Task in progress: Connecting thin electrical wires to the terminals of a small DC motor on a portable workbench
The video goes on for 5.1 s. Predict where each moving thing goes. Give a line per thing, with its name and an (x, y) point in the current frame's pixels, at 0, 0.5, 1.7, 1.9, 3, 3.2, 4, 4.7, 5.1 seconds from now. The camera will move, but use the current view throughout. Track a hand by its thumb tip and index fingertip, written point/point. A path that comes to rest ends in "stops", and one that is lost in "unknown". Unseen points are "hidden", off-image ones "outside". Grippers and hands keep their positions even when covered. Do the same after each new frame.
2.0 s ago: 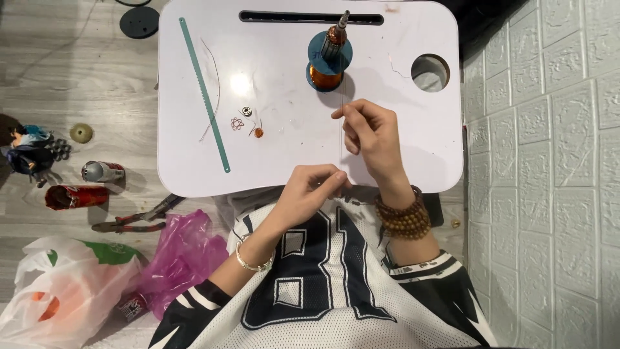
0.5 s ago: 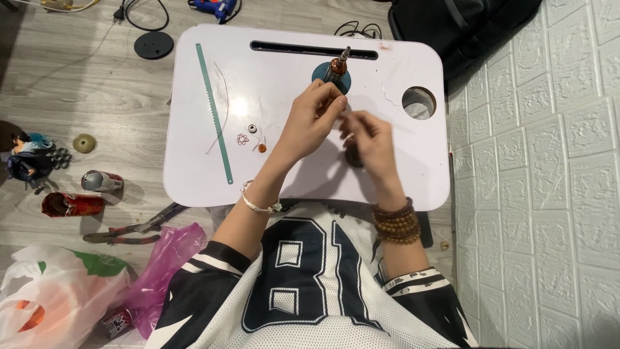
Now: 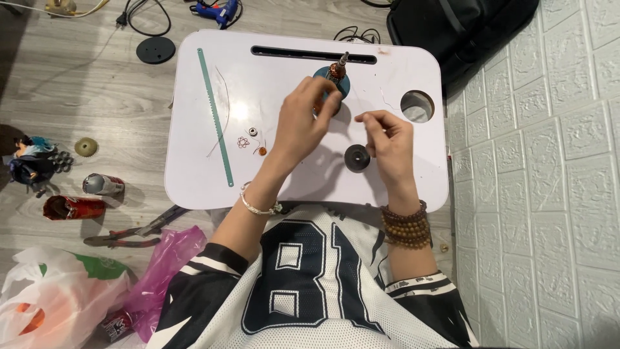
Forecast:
long thin copper wire: (351, 95) (359, 74) (351, 90) (354, 81) (352, 70) (352, 68) (356, 67) (344, 100) (347, 103)
left hand: (337, 92)/(338, 91) (322, 65)/(322, 71) (360, 96)/(362, 101) (363, 102)/(356, 104) (343, 66)/(342, 65) (341, 65)/(341, 64) (338, 68)/(339, 68) (325, 111)/(332, 112) (346, 117)/(350, 119)
right hand: (366, 118)/(357, 118) (393, 93)/(391, 92) (350, 126)/(338, 117) (364, 84)/(353, 80) (360, 74)/(357, 75) (362, 71)/(359, 71) (375, 66)/(371, 67) (357, 120)/(353, 117) (330, 136)/(318, 141)

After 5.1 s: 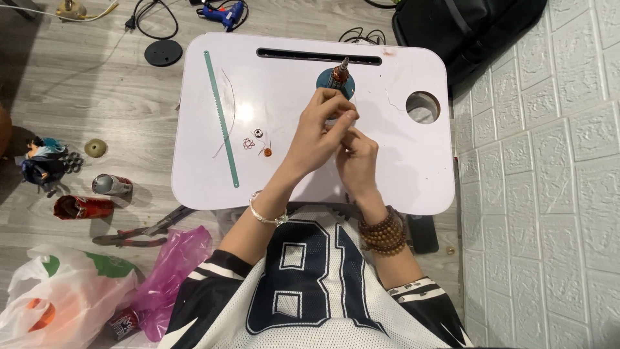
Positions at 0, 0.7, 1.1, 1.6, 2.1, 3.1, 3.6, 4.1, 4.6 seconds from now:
long thin copper wire: (353, 99) (354, 100) (348, 105) (348, 101) (352, 96) (349, 95) (354, 82) (354, 97) (353, 95)
left hand: (352, 113)/(356, 116) (344, 109)/(345, 108) (328, 100)/(336, 107) (346, 115)/(349, 120) (312, 112)/(320, 118) (316, 101)/(316, 99) (309, 83)/(315, 91) (305, 106)/(316, 113) (293, 98)/(302, 104)
right hand: (336, 132)/(324, 138) (370, 97)/(364, 100) (363, 119)/(357, 115) (356, 113)/(353, 108) (378, 117)/(371, 120) (381, 108)/(376, 114) (404, 85)/(400, 89) (383, 121)/(378, 123) (404, 114)/(398, 118)

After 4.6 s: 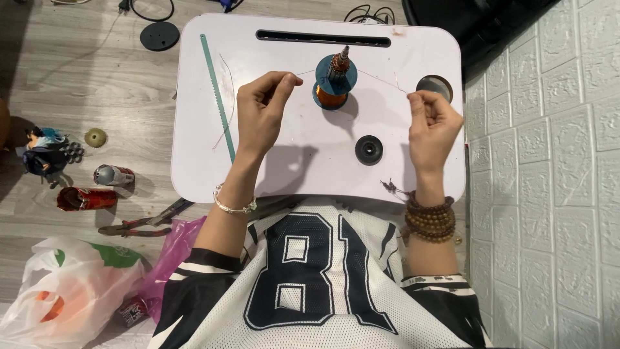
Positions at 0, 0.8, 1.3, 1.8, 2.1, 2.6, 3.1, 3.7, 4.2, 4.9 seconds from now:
long thin copper wire: (358, 72) (356, 74) (351, 90) (346, 86) (334, 125) (348, 104) (356, 70) (350, 43) (356, 19) (375, 21)
white lap table: (318, 110) (318, 110) (318, 110) (318, 110) (318, 110) (318, 110) (318, 110) (318, 110) (318, 110) (329, 97)
left hand: (292, 76)/(302, 83) (296, 77)/(302, 82) (294, 81)/(302, 81) (286, 85)/(290, 82) (282, 125)/(288, 129) (287, 106)/(293, 112) (274, 99)/(280, 103) (253, 101)/(260, 106) (256, 101)/(258, 98) (161, 93)/(182, 103)
right hand: (414, 92)/(408, 96) (417, 93)/(414, 96) (418, 120)/(412, 120) (418, 130)/(411, 129) (386, 171)/(381, 171) (395, 141)/(393, 136) (397, 113)/(390, 114) (419, 99)/(406, 98) (400, 115)/(399, 100) (463, 141)/(481, 135)

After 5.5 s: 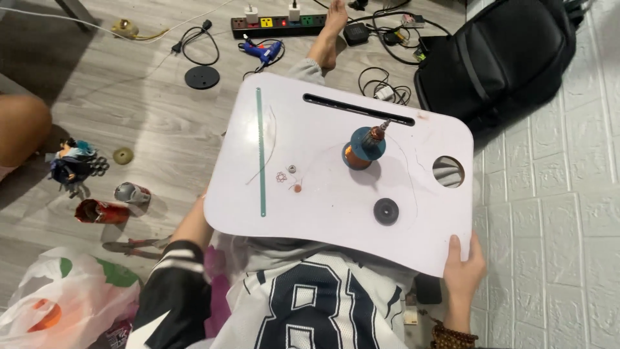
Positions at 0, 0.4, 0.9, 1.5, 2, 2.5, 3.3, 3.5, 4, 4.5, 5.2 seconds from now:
long thin copper wire: (389, 136) (389, 136) (389, 136) (389, 136) (389, 136) (389, 136) (384, 143) (384, 142) (385, 141) (385, 140) (380, 156)
white lap table: (345, 174) (347, 178) (346, 177) (349, 176) (354, 182) stops
left hand: (205, 181)/(210, 186) (198, 172)/(206, 177) (212, 164)/(220, 168) (215, 171)/(223, 174) (216, 180)/(220, 186) (217, 145)/(211, 130) (367, 136)/(370, 137) (359, 134)/(362, 136) (351, 129)/(354, 131) (345, 135)/(347, 138) (381, 174)/(380, 177)
right hand: (455, 241)/(471, 231) (457, 242)/(472, 233) (455, 244)/(471, 235) (460, 236)/(470, 230) (463, 242)/(475, 233) (470, 239)/(484, 231) (397, 142)/(394, 144) (403, 142)/(397, 145) (407, 143)/(403, 144) (413, 148)/(411, 148) (382, 180)/(375, 177)

